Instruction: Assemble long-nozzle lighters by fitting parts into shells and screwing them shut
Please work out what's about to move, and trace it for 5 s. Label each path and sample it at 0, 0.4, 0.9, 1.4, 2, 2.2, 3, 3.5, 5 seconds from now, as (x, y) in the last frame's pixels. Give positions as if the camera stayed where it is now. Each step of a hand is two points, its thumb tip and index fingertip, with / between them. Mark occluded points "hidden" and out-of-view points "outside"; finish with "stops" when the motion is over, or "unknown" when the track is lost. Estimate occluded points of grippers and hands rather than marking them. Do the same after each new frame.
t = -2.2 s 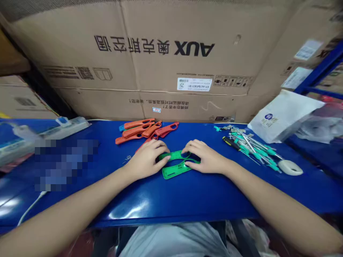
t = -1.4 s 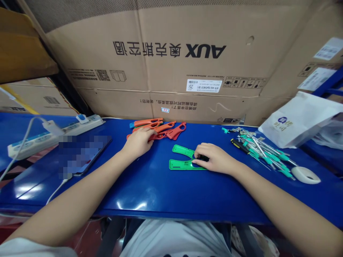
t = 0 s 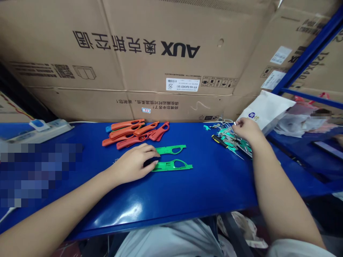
green lighter shell cover half: (169, 150) (169, 150) (169, 150) (169, 150) (169, 150) (169, 150) (169, 150) (169, 150) (164, 146)
metal lighter nozzle with wired igniter: hidden (227, 122) (202, 132) (191, 142) (188, 143) (186, 147) (184, 150) (188, 152) (187, 147)
left hand: (157, 161)/(161, 158) (157, 161)/(161, 159) (157, 160)/(161, 159) (162, 155)/(164, 153) (173, 147)/(169, 151) (175, 152)/(172, 154) (170, 153)/(172, 152) (166, 151)/(171, 149) (147, 156)/(156, 157)
right hand: (233, 128)/(234, 127) (225, 114)/(228, 116) (199, 130)/(201, 132) (192, 140)/(192, 141) (187, 143)/(188, 144) (184, 147)/(185, 147) (185, 153)/(186, 152) (188, 152)/(189, 149) (188, 148)/(189, 152)

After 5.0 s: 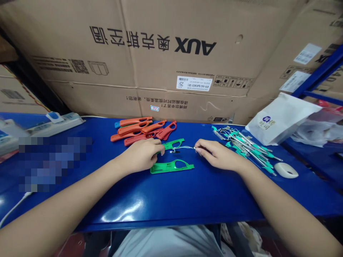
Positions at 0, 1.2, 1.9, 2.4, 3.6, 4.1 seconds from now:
metal lighter nozzle with wired igniter: (195, 148) (190, 157) (188, 170) (190, 176) (189, 169) (188, 168)
left hand: (153, 154)/(162, 156) (172, 164)/(172, 160) (169, 165)/(172, 164) (165, 184)/(169, 167) (169, 177)/(168, 165) (170, 176)/(169, 166)
right hand: (196, 149)/(197, 154) (191, 160)/(193, 161) (190, 172)/(190, 175) (193, 180)/(191, 180) (192, 169)/(193, 174) (181, 170)/(181, 170)

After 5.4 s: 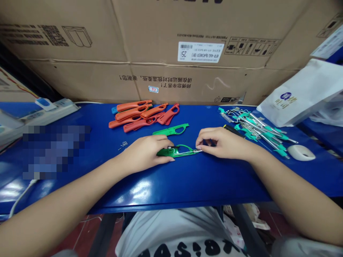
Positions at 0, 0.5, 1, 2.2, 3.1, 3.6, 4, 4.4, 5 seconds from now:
green lighter shell half, open side up: (175, 152) (175, 152) (175, 152) (176, 154) (175, 154) (176, 154) (175, 152) (175, 153) (182, 153)
metal lighter nozzle with wired igniter: (197, 151) (195, 151) (194, 153) (193, 153) hidden hidden (192, 156) (198, 155) (207, 155)
left hand: (173, 160)/(173, 149) (173, 159)/(175, 149) (174, 159)/(175, 150) (177, 158)/(182, 150) (178, 160)/(182, 143) (178, 159)/(181, 146) (176, 157)/(181, 146) (177, 156)/(182, 146) (174, 155)/(184, 146)
right hand: (199, 148)/(198, 150) (195, 150)/(197, 151) (188, 157)/(186, 156) (183, 158)/(182, 150) (186, 153)/(178, 153) (188, 153)/(178, 152) (193, 153)/(181, 150) (187, 160)/(177, 151) (195, 140)/(190, 136)

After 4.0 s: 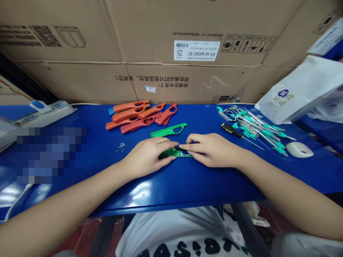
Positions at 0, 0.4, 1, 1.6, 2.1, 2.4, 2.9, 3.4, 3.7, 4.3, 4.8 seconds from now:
green lighter shell half, open side up: (173, 153) (173, 153) (180, 153) (179, 151) (179, 151) (174, 150) (170, 150) (177, 151) (178, 151) (180, 154) (181, 154)
metal lighter nozzle with wired igniter: (190, 156) (196, 155) (205, 154) (209, 152) (209, 153) (200, 154) (201, 153) (201, 153) (195, 154) (196, 152) (199, 153)
small teal plastic trigger: hidden hidden hidden (220, 109) (221, 111) (190, 140) (181, 150) (188, 142) (185, 149) (185, 145) (190, 137)
left hand: (174, 157)/(179, 146) (175, 156)/(180, 146) (172, 155)/(182, 146) (171, 155)/(179, 150) (172, 153)/(179, 148) (179, 153)/(182, 145) (179, 152)/(179, 151) (175, 153)/(178, 154) (176, 150)/(175, 152) (178, 162)/(183, 160) (176, 161)/(180, 162)
right hand: (191, 153)/(179, 150) (185, 160)/(176, 151) (193, 140)/(188, 136) (236, 123)/(234, 122) (229, 121)/(224, 115) (190, 144)/(186, 133) (186, 154)/(183, 154) (190, 142)/(193, 148) (190, 150)/(191, 154) (190, 146)/(192, 149) (191, 154)/(188, 152)

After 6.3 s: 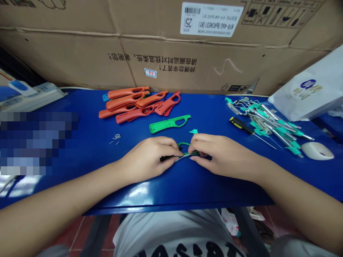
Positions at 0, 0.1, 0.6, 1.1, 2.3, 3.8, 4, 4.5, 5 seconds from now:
metal lighter nozzle with wired igniter: (195, 153) (195, 153) (195, 151) (195, 150) (197, 151) (197, 150) (197, 149) (198, 149) (202, 148)
right hand: (193, 157)/(191, 158) (193, 157)/(189, 156) (190, 154)/(189, 153) (191, 156)/(187, 152) (191, 152)/(191, 156) (197, 148)/(196, 154) (197, 148)/(196, 152) (196, 148)/(194, 154) (191, 159)/(192, 156)

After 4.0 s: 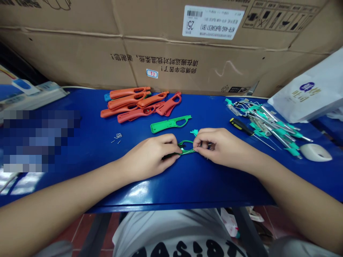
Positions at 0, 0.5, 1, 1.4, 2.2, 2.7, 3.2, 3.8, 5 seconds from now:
green lighter shell half, open side up: (181, 150) (180, 150) (181, 150) (179, 149) (174, 150) stops
metal lighter nozzle with wired igniter: (197, 149) (198, 149) (202, 149) (207, 147) (198, 150) (196, 152) (194, 152) stops
small teal plastic trigger: (195, 132) (195, 132) (195, 132) (195, 132) (189, 146) (186, 147) stops
left hand: (177, 156)/(183, 156) (178, 156)/(184, 155) (177, 155)/(183, 155) (174, 147)/(179, 144) (174, 156)/(178, 148) (176, 157)/(179, 148) (175, 157)/(180, 147) (175, 157)/(180, 147) (176, 156)/(185, 142)
right hand: (198, 148)/(197, 152) (196, 148)/(195, 154) (192, 158)/(193, 156) (204, 135)/(203, 133) (198, 146)/(197, 148) (193, 148)/(195, 152) (192, 149)/(193, 152) stops

